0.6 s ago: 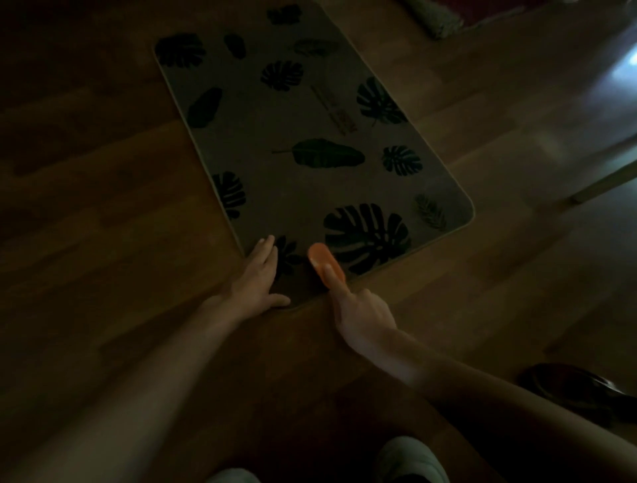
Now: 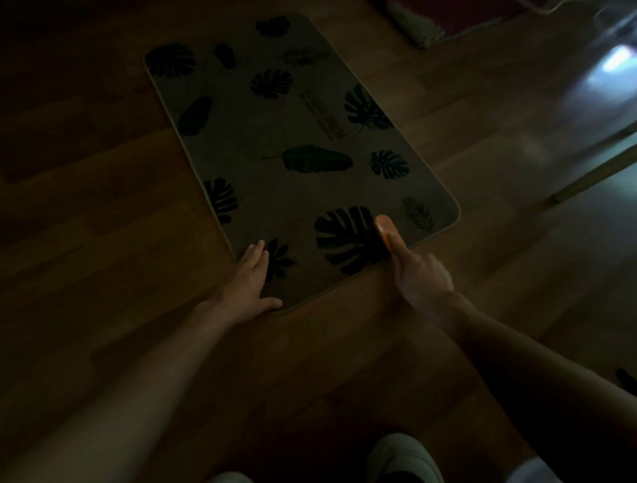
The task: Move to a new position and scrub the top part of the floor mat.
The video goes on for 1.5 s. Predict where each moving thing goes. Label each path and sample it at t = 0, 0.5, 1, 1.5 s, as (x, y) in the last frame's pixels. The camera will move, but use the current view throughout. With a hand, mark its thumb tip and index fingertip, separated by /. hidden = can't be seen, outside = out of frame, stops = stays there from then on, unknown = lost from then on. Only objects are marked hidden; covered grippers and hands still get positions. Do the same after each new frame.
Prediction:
orange scrub brush: (390, 237) (368, 268) (354, 306) (347, 301)
right hand: (396, 257)/(394, 224) (383, 287)/(382, 289) (375, 292)/(364, 288) (377, 297)/(360, 287)

